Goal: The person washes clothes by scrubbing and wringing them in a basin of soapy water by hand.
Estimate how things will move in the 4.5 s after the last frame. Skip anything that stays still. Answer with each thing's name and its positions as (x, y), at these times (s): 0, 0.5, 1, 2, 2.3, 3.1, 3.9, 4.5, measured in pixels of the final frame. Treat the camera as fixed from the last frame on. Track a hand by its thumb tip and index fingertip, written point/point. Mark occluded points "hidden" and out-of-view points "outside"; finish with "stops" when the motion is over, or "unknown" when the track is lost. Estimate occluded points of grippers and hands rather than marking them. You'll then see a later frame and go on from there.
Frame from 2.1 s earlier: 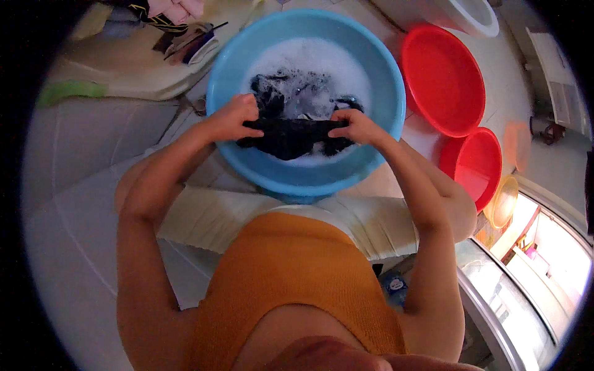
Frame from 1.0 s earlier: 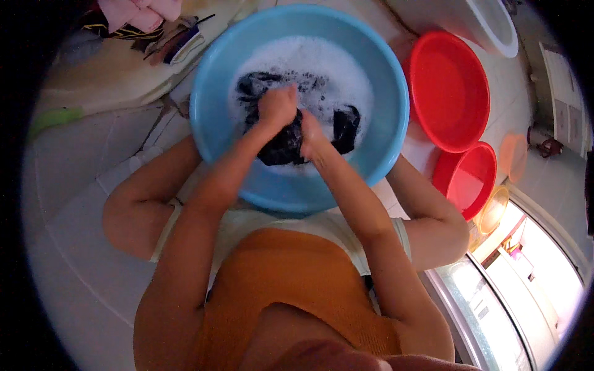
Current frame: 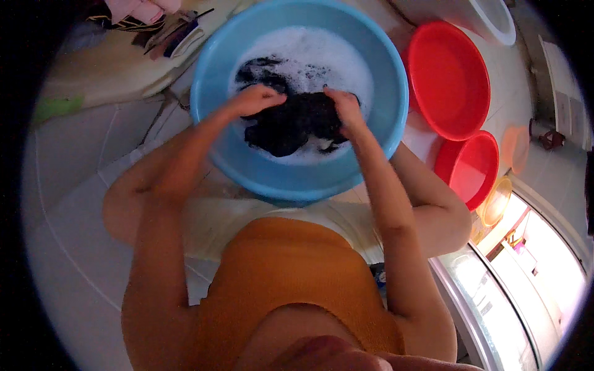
black and white garment: (295, 121) (302, 119) (284, 120) (304, 106) (291, 122) (289, 142) (312, 95) (309, 101)
left hand: (279, 103)/(271, 104) (313, 102)/(310, 95) (290, 77)/(281, 85) (324, 100)/(307, 100) (305, 94)/(292, 103) (269, 115)/(276, 120) (308, 50)/(304, 54) (359, 87)/(356, 79)
right hand: (325, 91)/(318, 100) (315, 87)/(307, 94) (293, 93)/(276, 98) (311, 85)/(296, 86) (296, 92)/(282, 95) (312, 129)/(309, 130) (340, 63)/(334, 72) (346, 67)/(331, 65)

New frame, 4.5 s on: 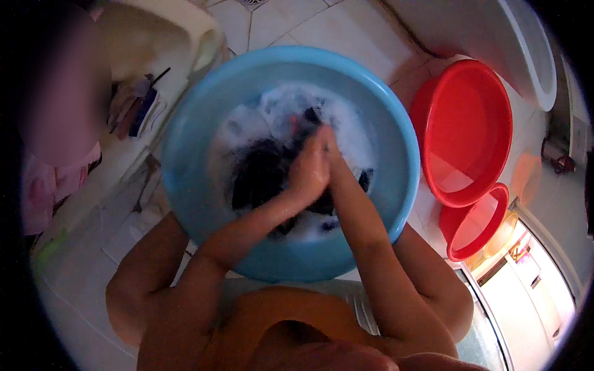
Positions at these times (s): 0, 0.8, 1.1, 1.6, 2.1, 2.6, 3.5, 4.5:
black and white garment: (277, 176) (285, 171) (285, 179) (280, 179) (281, 185) (279, 157) (290, 152) (285, 193)
left hand: (327, 151)/(324, 141) (288, 102)/(280, 102) (279, 141)/(285, 123) (307, 124)/(298, 121) (283, 122)/(285, 105) (271, 120)/(254, 101) (265, 174)/(260, 164) (249, 203)/(249, 184)
right hand: (314, 118)/(299, 114) (315, 123)/(303, 126) (301, 138)/(313, 115) (307, 125)/(296, 124) (296, 130)/(296, 131) (307, 135)/(311, 130) (298, 172)/(312, 157) (319, 201)/(320, 176)

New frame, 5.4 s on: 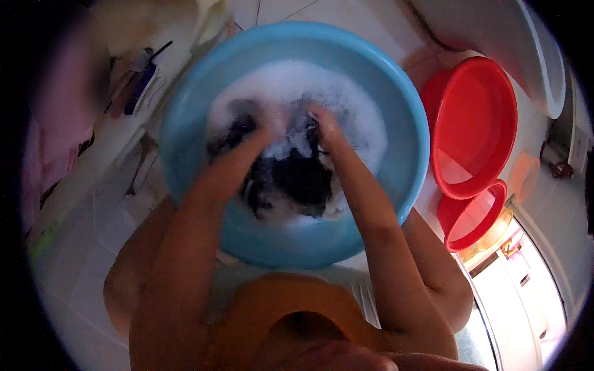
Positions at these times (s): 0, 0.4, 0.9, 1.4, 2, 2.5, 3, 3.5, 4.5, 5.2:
black and white garment: (290, 165) (294, 157) (295, 161) (298, 150) (304, 138) (296, 122) (284, 126) (288, 147) (293, 143) (288, 153)
left hand: (288, 117)/(280, 100) (290, 104)/(283, 102) (308, 120)/(297, 104) (282, 136)/(271, 125) (268, 156)/(261, 145) (261, 123)/(249, 105) (273, 94)/(276, 92) (298, 120)/(282, 108) (336, 116)/(330, 104) (304, 99)/(297, 85)
right hand: (304, 117)/(302, 119) (319, 118)/(307, 119) (321, 110)/(314, 110) (324, 142)/(333, 137) (348, 107)/(346, 96) (340, 105)/(343, 102) (321, 101)/(322, 104) (304, 106)/(293, 109) (319, 105)/(308, 104) (316, 90)/(300, 91)

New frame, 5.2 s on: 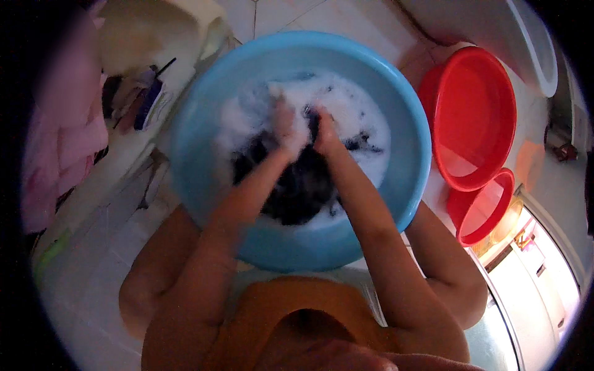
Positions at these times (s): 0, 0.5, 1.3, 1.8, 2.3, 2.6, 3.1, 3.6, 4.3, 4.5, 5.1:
black and white garment: (297, 172) (295, 170) (323, 178) (295, 144) (306, 165) (302, 160) (306, 171) (307, 153) (302, 175) (297, 166) (300, 179)
left hand: (310, 114)/(301, 101) (260, 156)/(253, 153) (296, 147)/(305, 140) (266, 95)/(267, 85) (307, 112)/(299, 93) (314, 116)/(318, 103) (307, 113)/(302, 103) (296, 111)/(282, 101) (293, 172)/(274, 160) (293, 178)/(278, 164) (271, 157)/(263, 148)
right hand: (320, 105)/(304, 108) (329, 150)/(315, 151) (350, 187)/(344, 150) (315, 101)/(328, 89) (306, 112)/(304, 105) (314, 104)/(304, 104) (308, 121)/(310, 109) (335, 100)/(337, 90) (328, 169)/(330, 165) (322, 175)/(325, 172) (338, 128)/(339, 122)

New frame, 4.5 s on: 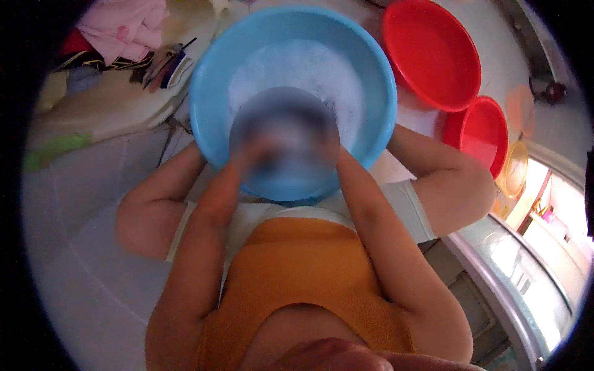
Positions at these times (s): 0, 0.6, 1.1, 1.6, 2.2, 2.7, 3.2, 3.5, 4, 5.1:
black and white garment: (286, 137) (283, 126) (289, 115) (294, 113) (275, 126) (283, 108) (285, 123) (289, 120) (281, 130) (276, 138)
left hand: (281, 141)/(268, 136) (254, 99)/(249, 96) (287, 90)/(287, 75) (332, 103)/(331, 94) (289, 88)/(287, 78) (288, 67)/(283, 66) (312, 92)/(308, 81) (308, 77)/(306, 74) (297, 82)/(292, 75) (297, 116)/(292, 104)
right hand: (312, 148)/(314, 147) (311, 80)/(311, 76) (313, 91)/(329, 79) (317, 83)/(306, 81) (290, 92)/(303, 88) (315, 74)/(306, 74) (304, 75)/(303, 81) (312, 77)/(305, 76) (299, 91)/(301, 88) (291, 131)/(296, 120)

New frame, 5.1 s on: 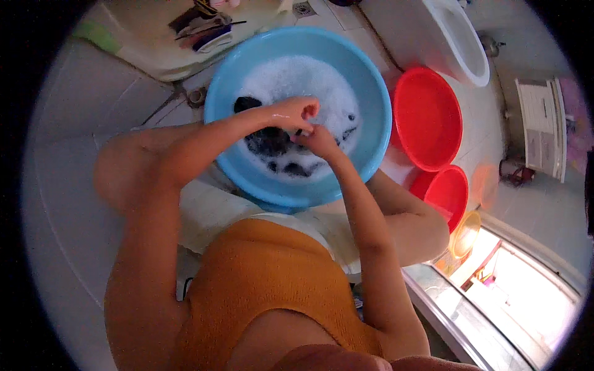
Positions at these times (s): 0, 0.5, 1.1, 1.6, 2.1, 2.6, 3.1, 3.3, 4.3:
black and white garment: (278, 141) (289, 147) (288, 110) (276, 129) (284, 121) (286, 132) (278, 134) (280, 138) (296, 143)
left hand: (307, 128)/(307, 117) (308, 120)/(301, 132) (277, 66)/(277, 64) (280, 103)/(284, 94) (293, 85)/(287, 84) (319, 101)/(309, 96) (288, 114)/(290, 105) (311, 102)/(305, 99) (279, 144)/(284, 134)
right hand: (293, 140)/(298, 133) (309, 166)/(309, 163) (343, 92)/(334, 95) (299, 113)/(302, 114) (324, 95)/(309, 98) (304, 98)/(303, 97) (311, 102)/(310, 106) (311, 95)/(301, 94) (312, 149)/(322, 146)

